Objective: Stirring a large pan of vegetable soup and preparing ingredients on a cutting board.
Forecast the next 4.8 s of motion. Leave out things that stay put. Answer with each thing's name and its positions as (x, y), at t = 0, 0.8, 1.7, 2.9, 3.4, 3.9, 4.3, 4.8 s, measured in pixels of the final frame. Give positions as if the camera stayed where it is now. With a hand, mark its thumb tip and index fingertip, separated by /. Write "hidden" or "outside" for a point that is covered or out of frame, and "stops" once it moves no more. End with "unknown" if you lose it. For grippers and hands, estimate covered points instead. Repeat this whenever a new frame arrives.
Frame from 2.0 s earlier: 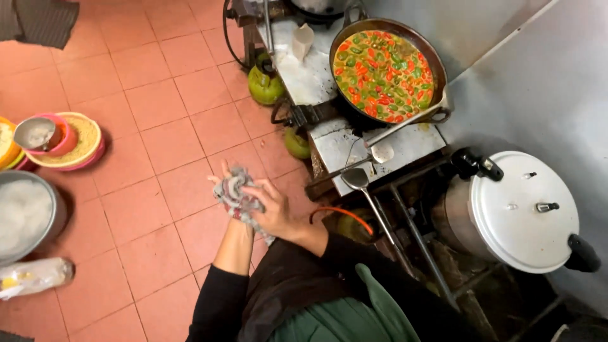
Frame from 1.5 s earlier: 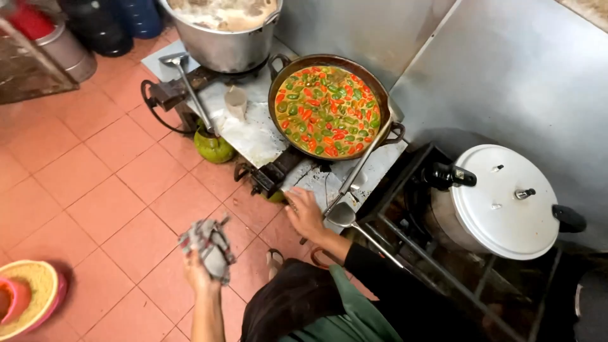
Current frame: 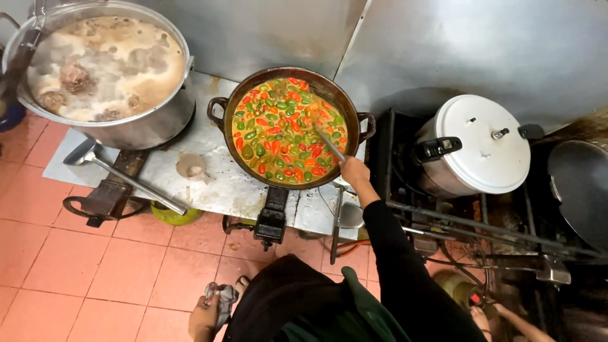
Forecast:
grey checkered cloth: (222, 301) (219, 299) (218, 307) (165, 295) (164, 293) (161, 290) (162, 290) (168, 279)
long metal spatula: (328, 143) (318, 133) (306, 124) (360, 150) (325, 191) (292, 179) (304, 162) (343, 142)
left hand: (217, 293)/(211, 302) (215, 290)/(209, 300) (216, 300)/(211, 313) (166, 284)/(158, 291) (163, 283)/(156, 287) (160, 279)/(152, 287) (161, 278)/(153, 285) (169, 269)/(162, 278)
right hand: (342, 164)/(346, 165) (352, 169)/(356, 158) (329, 155)/(334, 155) (379, 177)/(384, 174) (347, 211)/(355, 215) (308, 203)/(309, 201) (323, 197)/(329, 190) (361, 189)/(368, 174)

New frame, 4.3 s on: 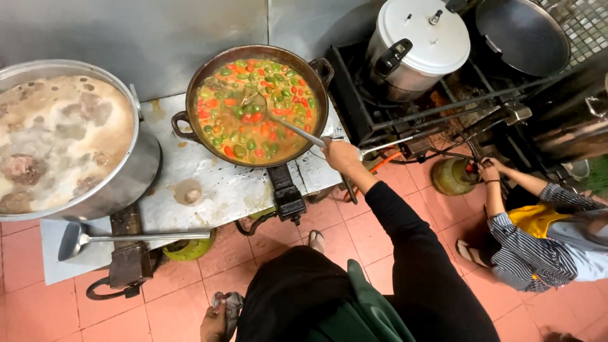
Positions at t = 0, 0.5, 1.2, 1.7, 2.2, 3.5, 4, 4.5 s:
grey checkered cloth: (231, 309) (230, 297) (254, 282) (265, 282) (258, 279) (258, 281) (259, 278) (261, 277)
long metal spatula: (293, 128) (317, 91) (291, 73) (255, 85) (277, 112) (287, 134) (297, 87) (347, 86)
left hand: (224, 300)/(220, 310) (226, 289)/(224, 299) (249, 271)/(246, 279) (258, 276)/(256, 287) (252, 274)/(249, 284) stops
right hand: (325, 149)/(326, 141) (353, 123)/(352, 108) (318, 92)/(318, 80) (288, 91)/(280, 78) (316, 110)/(301, 99) (318, 145)/(316, 146) (341, 106)/(340, 93) (375, 91)/(373, 79)

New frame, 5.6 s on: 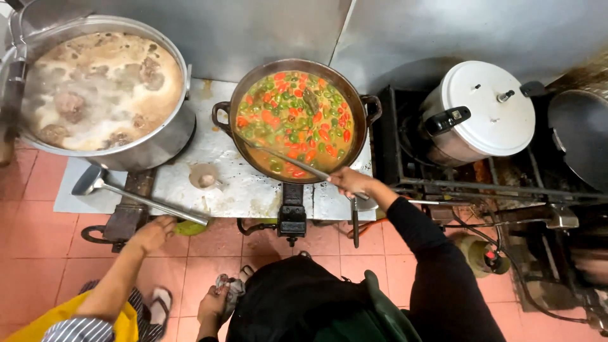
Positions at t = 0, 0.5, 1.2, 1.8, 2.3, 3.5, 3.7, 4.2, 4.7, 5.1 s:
grey checkered cloth: (231, 292) (230, 294) (234, 280) (234, 299) (233, 295) (231, 288) (231, 288) (229, 291) (231, 290) (237, 281)
long metal spatula: (293, 161) (290, 147) (347, 118) (338, 111) (307, 139) (350, 157) (338, 167) (319, 157) (346, 114) (397, 65)
left hand: (228, 285)/(220, 292) (226, 286)/(219, 294) (230, 273)/(223, 279) (231, 291)/(222, 300) (230, 288)/(224, 296) (227, 282)/(220, 287) (227, 281)/(219, 288) (226, 283)/(218, 289) (225, 282)/(221, 289) (230, 270)/(225, 277)
right hand: (329, 180)/(329, 187) (308, 169)/(304, 177) (375, 170)/(380, 156) (359, 144)/(359, 131) (326, 161)/(323, 157) (376, 186)/(377, 181) (361, 193)/(361, 185) (345, 187)/(345, 176) (382, 164)/(385, 144) (425, 144)/(440, 127)

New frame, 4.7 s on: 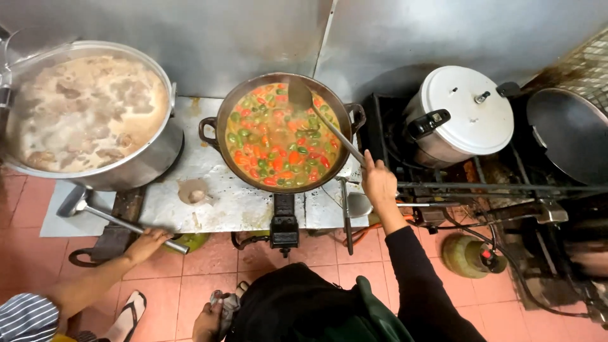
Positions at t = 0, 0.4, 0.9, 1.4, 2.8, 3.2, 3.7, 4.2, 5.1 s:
grey checkered cloth: (226, 308) (232, 298) (240, 300) (251, 302) outside outside outside outside outside
long metal spatula: (330, 124) (372, 76) (334, 139) (351, 131) (346, 153) stops
left hand: (220, 300)/(217, 307) (225, 287)/(220, 294) (233, 294)/(227, 302) (243, 298)/(240, 305) outside outside outside outside outside
right hand: (367, 172)/(369, 151) (405, 150)/(417, 132) (357, 191)/(362, 184) (357, 172)/(364, 165) (277, 281)/(277, 279) (280, 278)/(279, 275) (283, 281)/(281, 274) (284, 263)/(283, 265) (280, 261)/(283, 267)

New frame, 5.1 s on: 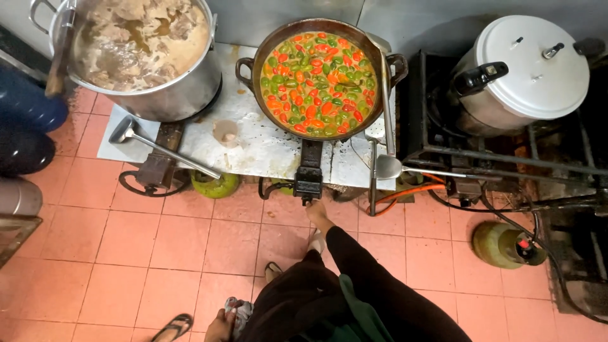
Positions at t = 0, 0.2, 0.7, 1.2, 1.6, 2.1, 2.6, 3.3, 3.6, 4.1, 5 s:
right hand: (307, 203)/(309, 209) (307, 206)/(309, 206) (313, 202)/(309, 204) (309, 200)/(309, 205) (306, 201)/(308, 206) (307, 201)/(309, 205) (309, 202)/(312, 205) (310, 201)/(313, 205) (310, 202)/(314, 204) (323, 238)/(327, 242) (346, 267)/(346, 267)

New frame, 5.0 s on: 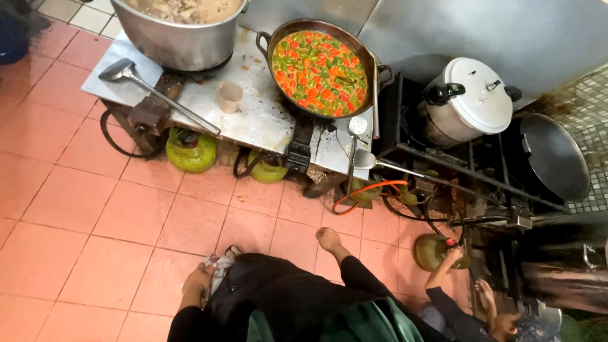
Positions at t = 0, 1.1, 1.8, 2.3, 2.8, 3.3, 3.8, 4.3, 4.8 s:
grey checkered cloth: (217, 271) (212, 329) (175, 257) (184, 231) (188, 221) (190, 220) (189, 219) (198, 212) (257, 196)
left hand: (215, 264)/(206, 265) (214, 327)/(206, 332) (180, 248)/(171, 251) (187, 223)/(177, 227) (189, 215)/(181, 219) (191, 214)/(181, 217) (191, 213)/(181, 217) (204, 204)/(193, 207) (256, 190)/(247, 194)
right hand: (318, 234)/(318, 235) (318, 292)/(319, 290) (286, 209)/(285, 211) (291, 179)/(291, 182) (292, 176)/(288, 178) (292, 175)/(290, 178) (293, 174)/(290, 178) (352, 152)/(356, 154) (374, 121)/(388, 111)

